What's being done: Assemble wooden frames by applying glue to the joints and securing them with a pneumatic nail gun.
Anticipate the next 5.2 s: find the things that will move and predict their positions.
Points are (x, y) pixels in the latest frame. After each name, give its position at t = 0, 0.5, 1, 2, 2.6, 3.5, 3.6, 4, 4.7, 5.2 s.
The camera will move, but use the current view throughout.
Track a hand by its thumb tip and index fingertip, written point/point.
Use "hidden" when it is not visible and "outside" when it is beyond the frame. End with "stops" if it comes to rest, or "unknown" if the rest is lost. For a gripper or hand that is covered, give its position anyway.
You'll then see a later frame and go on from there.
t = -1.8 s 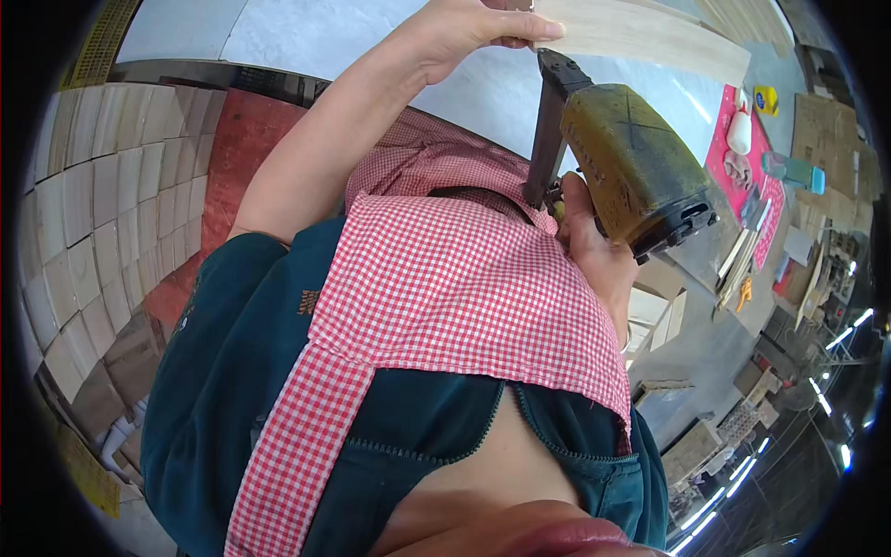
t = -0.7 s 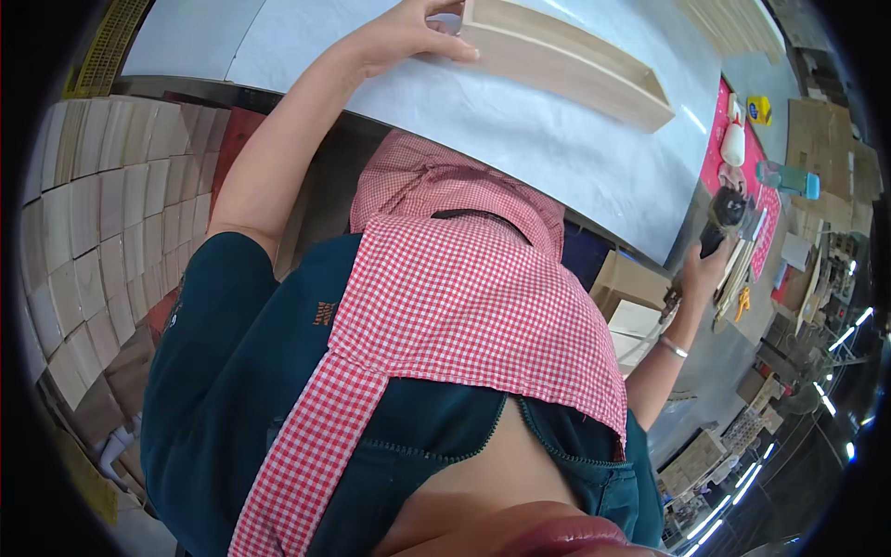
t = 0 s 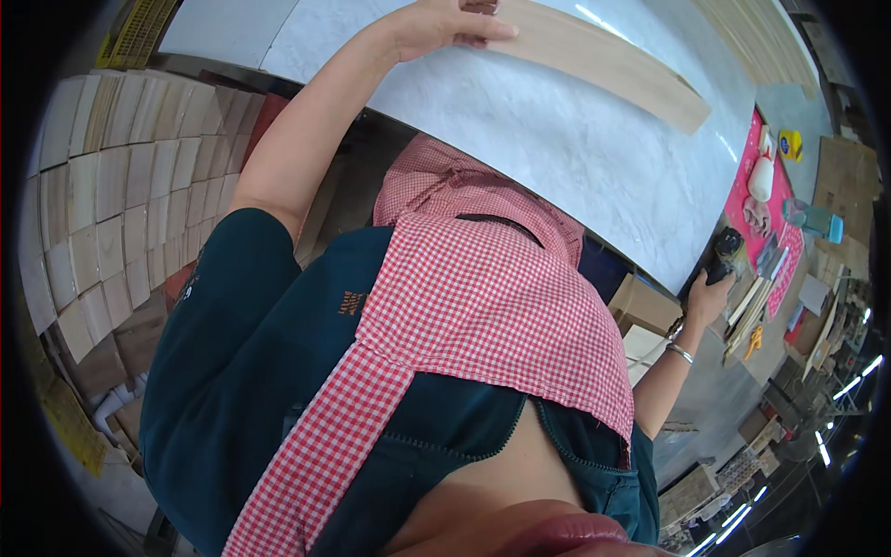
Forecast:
yellow pneumatic nail gun: (720, 259) (739, 291) (718, 308) (705, 288) (718, 282) (720, 285) (720, 286) (720, 287) (716, 288) (713, 286)
strip of silver nails: hidden hidden hidden (779, 277) (779, 260) (773, 267) (773, 268) (771, 285) (728, 270) (711, 254)
left hand: (509, 39)/(506, 14) (478, 75)/outside (674, 281)/(678, 275) (643, 296)/(627, 296) (642, 300)/(630, 296) (645, 306)/(633, 299) (644, 307)/(633, 300) (639, 309)/(631, 301) stops
right hand: (706, 274)/(731, 273) (733, 289)/(740, 295) (714, 311)/(711, 312) (706, 292)/(693, 292) (756, 249)/(753, 258) (767, 278)/(757, 274) (766, 280)/(757, 277) (758, 296)/(755, 292) (742, 272)/(743, 266) (726, 245)/(731, 238)

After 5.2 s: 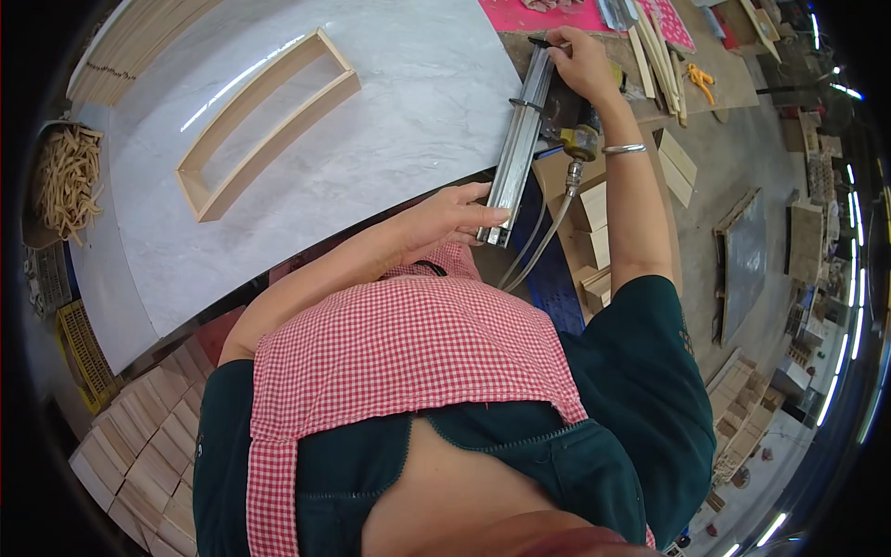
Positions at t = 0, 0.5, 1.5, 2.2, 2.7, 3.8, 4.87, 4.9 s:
left hand: (505, 214)/(506, 203) (508, 217)/(511, 208) (494, 239)/(489, 197) (475, 248)/(472, 224) (489, 242)/(487, 219) (499, 227)/(498, 203) (484, 184)/(482, 154) (484, 186)/(481, 156)
right hand: (552, 49)/(550, 39) (520, 82)/(536, 77) (584, 99)/(588, 110) (587, 96)/(586, 102) (559, 83)/(596, 57) (540, 72)/(551, 40) (572, 124)/(581, 125) (579, 126)/(588, 126)

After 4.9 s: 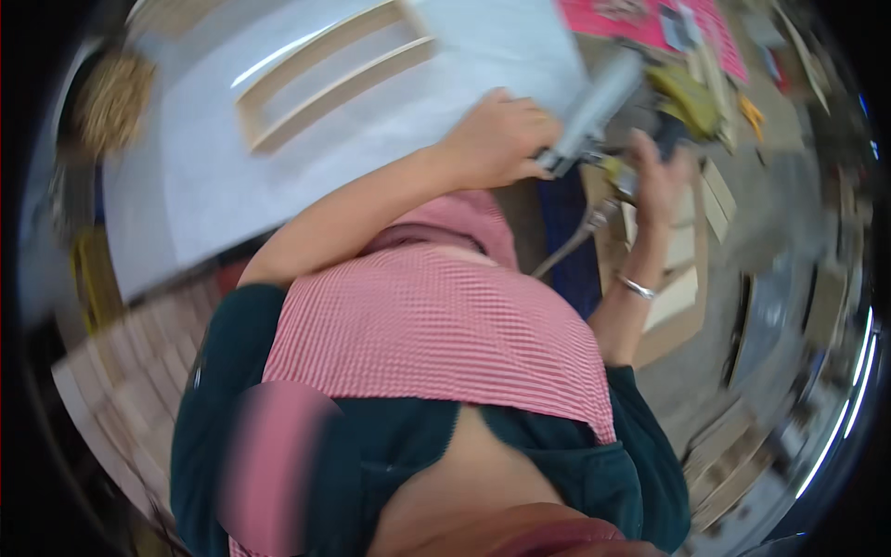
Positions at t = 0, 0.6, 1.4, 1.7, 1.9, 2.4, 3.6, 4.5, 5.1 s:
rectangular wooden frame: (334, 74) (334, 74) (378, 46) (364, 29) (352, 30) (368, 28) (374, 27) (338, 65) (346, 51)
yellow pneumatic nail gun: (643, 111) (609, 156) (436, 118) (401, 119) (390, 112) (389, 100) (357, 92) (645, 88) (637, 99)
left hand: (546, 173)/(550, 143) (280, 149)/(239, 102) (339, 99)/(324, 75) (331, 84)/(315, 58) (341, 105)/(312, 66) (362, 108)/(330, 67) (367, 111)/(343, 74) (274, 142)/(279, 115) (359, 99)/(356, 64)
right hand: (641, 136)/(649, 140) (620, 170)/(632, 173) (461, 171)/(478, 145) (439, 159)/(447, 130) (433, 148)/(441, 118) (435, 145)/(446, 99) (406, 131)/(418, 94) (649, 120)/(662, 102) outside

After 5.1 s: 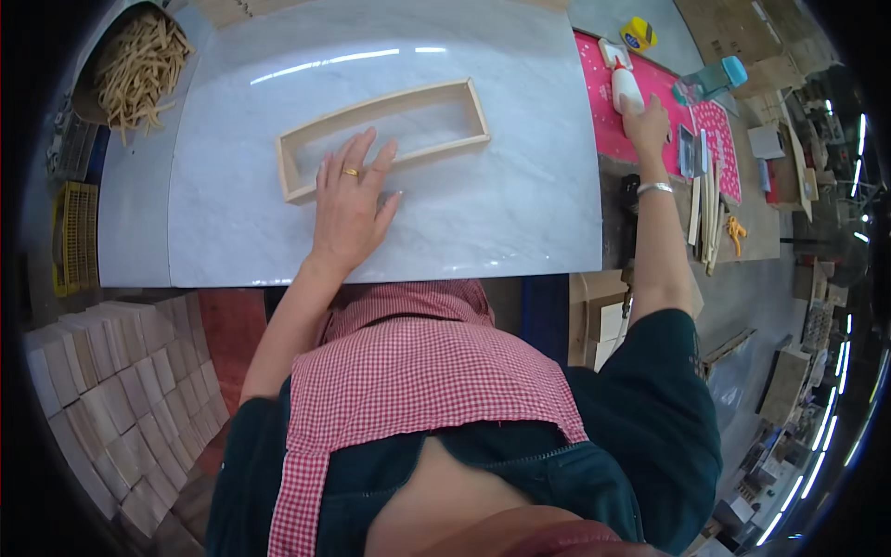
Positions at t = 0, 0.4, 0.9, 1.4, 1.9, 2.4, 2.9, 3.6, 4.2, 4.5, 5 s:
rectangular wooden frame: (383, 138) (386, 158) (389, 167) stops
white glue bottle with red nozzle: (626, 89) (636, 82) (404, 178) (313, 208) (314, 192) (302, 200) (306, 181) (335, 143) (410, 158) (491, 163) (535, 178)
left hand: (384, 186)/(389, 152) (381, 191)/(391, 174) (398, 221)/(399, 199) (414, 238)/(405, 200) (413, 237)/(406, 200) (410, 236)/(406, 208) (409, 236)/(405, 209) (409, 237)/(403, 209) stops
right hand: (623, 96)/(647, 97) (643, 80)/(648, 104) (500, 126)/(524, 106) (369, 154)/(394, 142) (360, 148)/(395, 123) (350, 176)/(383, 126) (349, 156)/(385, 115) (370, 114)/(419, 89) (465, 119)/(510, 110) (536, 130)/(571, 131) (573, 143)/(603, 147)

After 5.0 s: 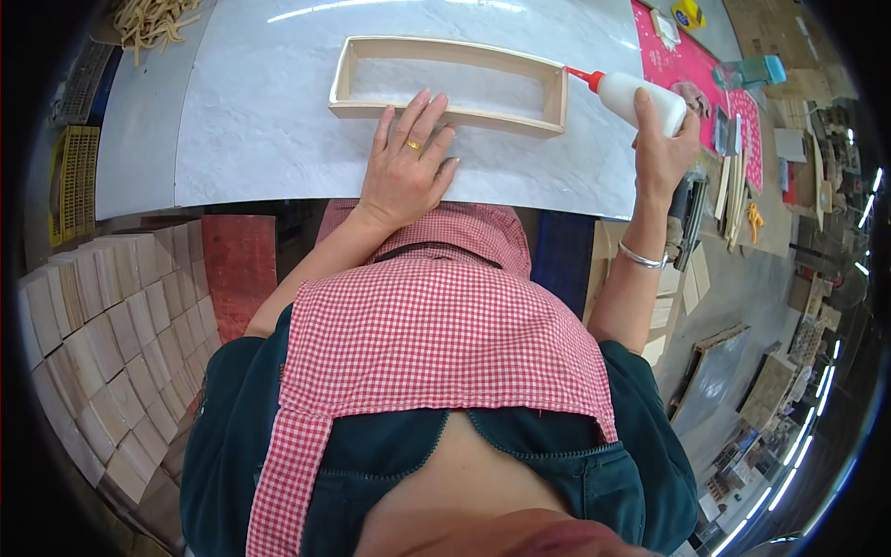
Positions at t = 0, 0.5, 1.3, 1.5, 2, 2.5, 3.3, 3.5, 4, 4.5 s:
white glue bottle with red nozzle: (638, 102) (641, 147) (430, 80) (446, 84) (562, 118) (630, 153) (689, 72) (684, 62) hidden hidden
right hand: (641, 93)/(663, 106) (648, 135)/(666, 140) (427, 78)/(469, 55) (441, 78)/(484, 56) (569, 105)/(598, 104) (637, 138)/(655, 143) (675, 73)/(698, 90) (669, 62)/(688, 70) (707, 266)/(703, 274) (616, 345)/(613, 366)

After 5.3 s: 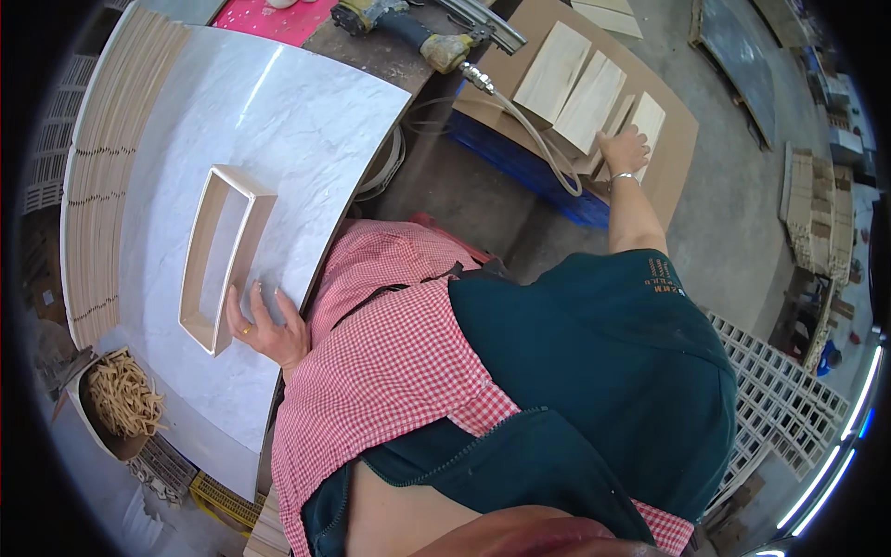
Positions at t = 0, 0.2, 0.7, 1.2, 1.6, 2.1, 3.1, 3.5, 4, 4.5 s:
thin rectangular wooden panel: (613, 125) (613, 125) (611, 138) (617, 141) (659, 137) (645, 145) (647, 146) (647, 146) (647, 146) hidden
thin rectangular wooden panel: (590, 102) (590, 102) (590, 102) (590, 102) (590, 102) (590, 102) (604, 91) (609, 68) (202, 241) (192, 276)
right hand: (609, 134)/(628, 137) (610, 128)/(621, 128) (568, 171)/(577, 169) (596, 166)/(602, 160) (637, 175)/(644, 173) (619, 155)/(623, 158) (577, 104)/(592, 120) (619, 87)/(599, 86) (304, 254)/(280, 239) (282, 247)/(207, 218)

